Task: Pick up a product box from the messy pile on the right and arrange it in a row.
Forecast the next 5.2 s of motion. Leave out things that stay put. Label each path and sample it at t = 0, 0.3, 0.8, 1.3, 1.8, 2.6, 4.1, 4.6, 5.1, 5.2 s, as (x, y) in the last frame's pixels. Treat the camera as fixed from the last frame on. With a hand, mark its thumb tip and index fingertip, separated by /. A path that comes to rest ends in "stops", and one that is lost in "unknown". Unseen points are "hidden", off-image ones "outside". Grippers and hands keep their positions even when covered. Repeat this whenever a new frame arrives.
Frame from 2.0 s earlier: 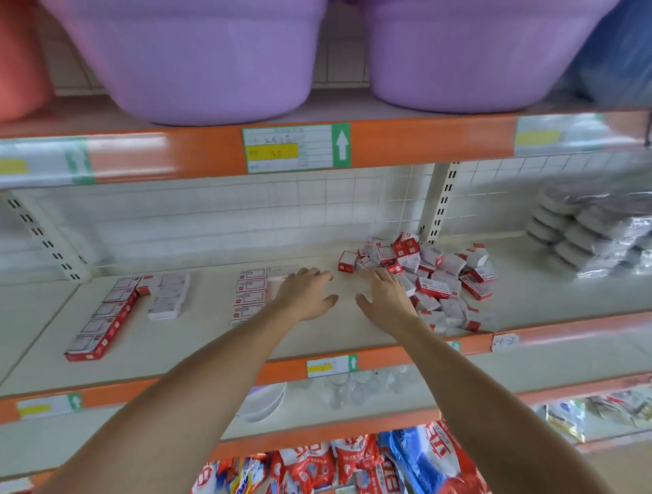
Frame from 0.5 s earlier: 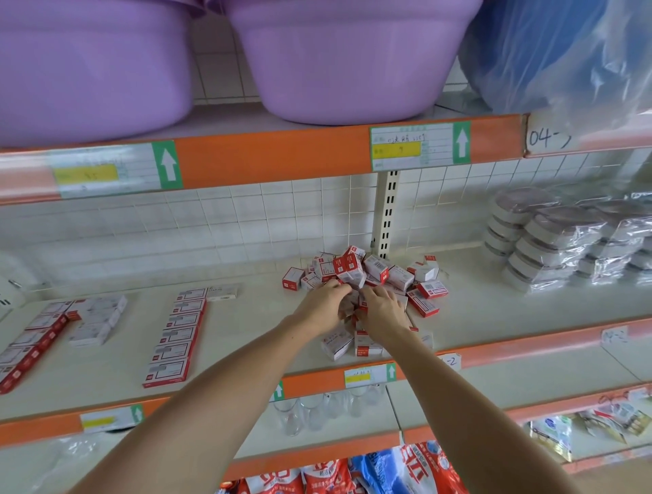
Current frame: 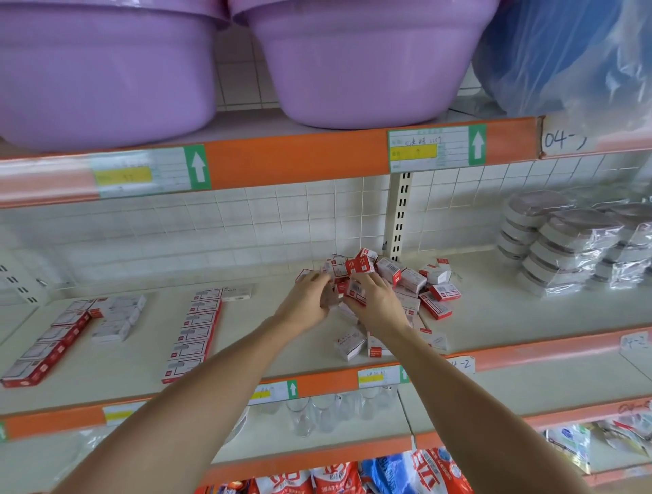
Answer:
small white box: (329, 295) (289, 309) (258, 327) (261, 328) (263, 331) (257, 338) (153, 332) (145, 341) stops
long red-and-white box: (356, 292) (317, 298) (278, 320) (280, 321) (285, 329) (278, 331) (179, 319) (158, 316) (170, 298) (177, 295)
left hand: (329, 307)/(331, 284) (291, 320)/(286, 296) (268, 337)/(254, 319) (269, 337)/(255, 316) (271, 341)/(262, 314) (261, 347)/(255, 330) (150, 336)/(157, 321) (174, 324)/(178, 302) (178, 304)/(182, 293) (183, 301)/(184, 290)
right hand: (345, 297)/(353, 276) (312, 308)/(316, 285) (278, 326)/(279, 321) (292, 320)/(284, 309) (291, 325)/(294, 309) (291, 335)/(279, 316) (196, 326)/(197, 305) (182, 328)/(189, 305) (194, 309)/(197, 290) (203, 304)/(205, 287)

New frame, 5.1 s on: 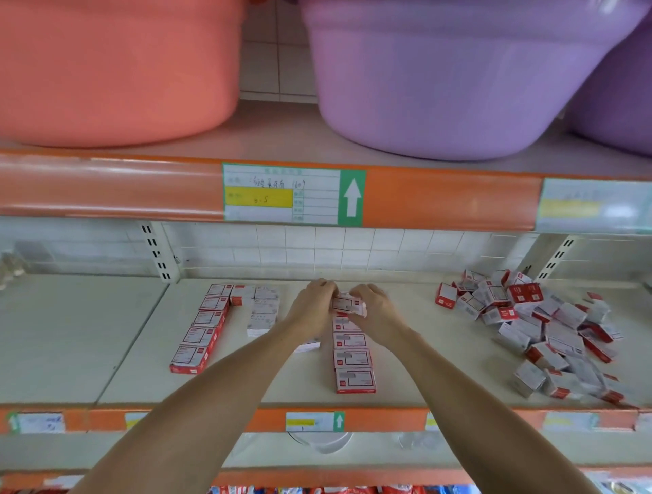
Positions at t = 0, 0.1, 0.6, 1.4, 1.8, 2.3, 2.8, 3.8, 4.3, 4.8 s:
small white box: (308, 345) (308, 345) (308, 345) (308, 345) (308, 345) (292, 344) (255, 359) (261, 345) stops
left hand: (333, 306)/(336, 294) (335, 302)/(335, 291) (337, 297)/(337, 288) (333, 297)/(328, 281) (313, 308)/(313, 291) (275, 326)/(277, 310) (237, 352)/(237, 342) (246, 343)/(254, 342) (297, 341)/(294, 313) (395, 336)/(394, 306)
right hand: (352, 314)/(352, 294) (359, 309)/(357, 291) (363, 300)/(361, 290) (360, 298)/(352, 284) (333, 315)/(329, 298) (296, 347)/(293, 324) (258, 367)/(261, 348) (292, 349)/(282, 342) (309, 343)/(306, 322) (412, 340)/(418, 319)

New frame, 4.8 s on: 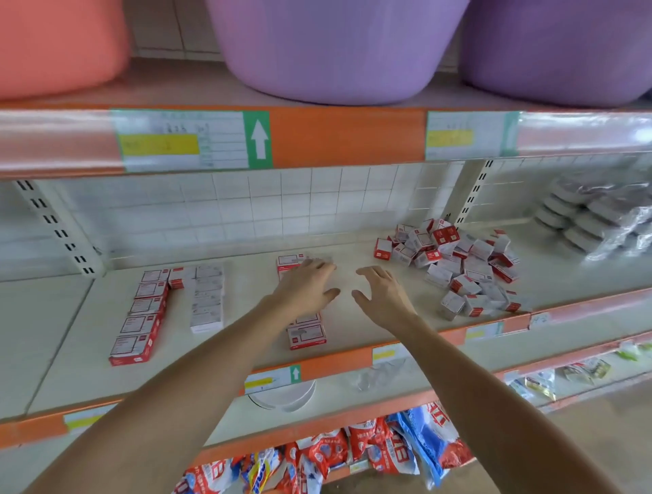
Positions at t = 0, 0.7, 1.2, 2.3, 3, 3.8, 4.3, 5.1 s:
small red-and-white box: (383, 249) (383, 249) (383, 249) (386, 245) (383, 269) (370, 291) (375, 288) (370, 291)
small red-and-white box: hidden hidden hidden (449, 258) (439, 263) (396, 282) stops
left hand: (339, 288)/(335, 263) (427, 265)/(415, 252) (442, 253)/(429, 229) (398, 262)/(395, 244) (392, 275)/(379, 261) (376, 301)/(370, 282) (377, 282)/(371, 285) (386, 299)/(369, 287)
right hand: (355, 290)/(359, 271) (449, 266)/(451, 249) (457, 253)/(458, 222) (441, 261)/(444, 245) (434, 270)/(432, 249) (396, 291)/(393, 271) (395, 291)/(393, 271) (398, 295)/(393, 276)

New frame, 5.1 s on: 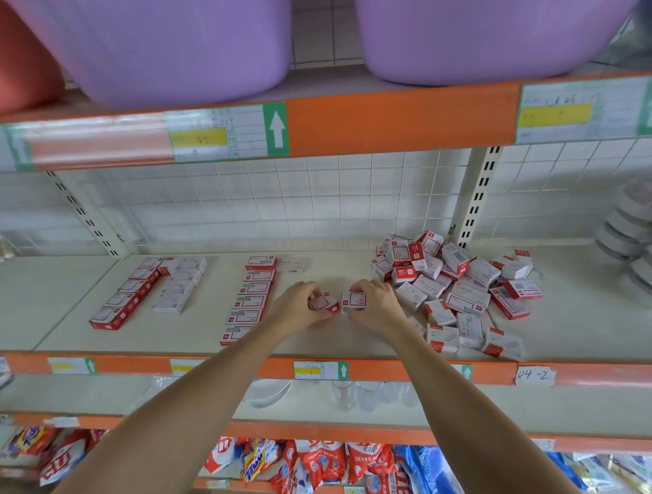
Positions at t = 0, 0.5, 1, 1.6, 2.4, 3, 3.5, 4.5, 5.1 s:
small red-and-white box: (323, 303) (324, 302) (317, 289) (274, 277) (169, 278) (149, 273) (159, 274) (144, 273) (132, 273)
small red-and-white box: (354, 299) (353, 299) (354, 293) (306, 275) (205, 278) (183, 273) (181, 271) (167, 282) (168, 284)
left hand: (334, 313)/(320, 298) (333, 314)/(324, 296) (319, 299)/(320, 278) (280, 287)/(276, 263) (175, 286)/(176, 265) (151, 281)/(155, 268) (159, 277)/(165, 263) (140, 277)/(147, 264) (155, 277)/(164, 263)
right hand: (349, 311)/(352, 290) (350, 311)/(353, 290) (353, 307)/(351, 285) (308, 289)/(305, 267) (205, 288)/(207, 266) (182, 283)/(185, 262) (179, 281)/(184, 260) (160, 290)/(176, 272) (163, 293)/(176, 274)

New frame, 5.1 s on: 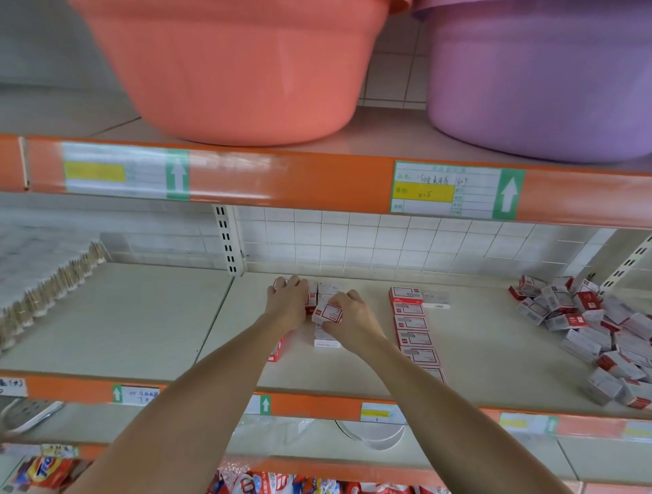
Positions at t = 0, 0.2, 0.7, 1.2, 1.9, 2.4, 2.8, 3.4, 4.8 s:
small red-and-white box: (294, 298) (291, 298) (285, 297) (256, 374) (269, 372) (267, 374) (262, 370) stops
small red-and-white box: (327, 313) (327, 311) (322, 308) (293, 325) (298, 329) (303, 327) (296, 337) (302, 375) (285, 279)
left hand: (299, 302)/(304, 288) (309, 306)/(302, 285) (290, 318)/(289, 295) (247, 379)/(259, 357) (266, 357)/(276, 352) (253, 373)/(270, 353) (259, 383)/(272, 347) (315, 374)/(296, 356) (283, 289)/(286, 277)
right hand: (325, 324)/(332, 302) (324, 322)/(331, 301) (323, 323)/(325, 300) (290, 342)/(294, 312) (296, 341)/(297, 312) (298, 339)/(302, 311) (286, 350)/(294, 320) (316, 328)/(326, 340) (305, 295)/(302, 286)

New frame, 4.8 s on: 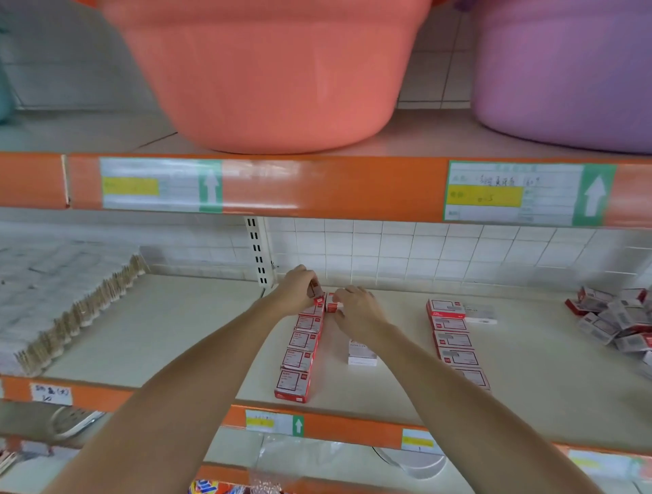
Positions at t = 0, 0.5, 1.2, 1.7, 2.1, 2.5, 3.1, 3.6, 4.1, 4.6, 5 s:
small red-and-white box: hidden hidden hidden hidden (650, 341) (650, 341) (649, 341) (592, 339) (556, 357) (546, 362) (551, 363)
small white box: hidden hidden hidden hidden hidden outside outside (623, 363) (605, 366) stops
left hand: (315, 301)/(317, 288) (308, 293)/(323, 290) (377, 306)/(372, 281) (509, 335)/(499, 307) (639, 369)/(620, 341) outside (637, 352)/(634, 339) (595, 355)/(587, 345) (576, 374)/(550, 349) (562, 384)/(546, 353) (569, 384)/(550, 354)
right hand: (337, 308)/(334, 298) (341, 308)/(336, 299) (382, 311)/(386, 291) (517, 341)/(525, 318) outside outside outside (627, 371)/(622, 340) (611, 381)/(601, 356) (606, 381)/(599, 356) (600, 381)/(601, 359)

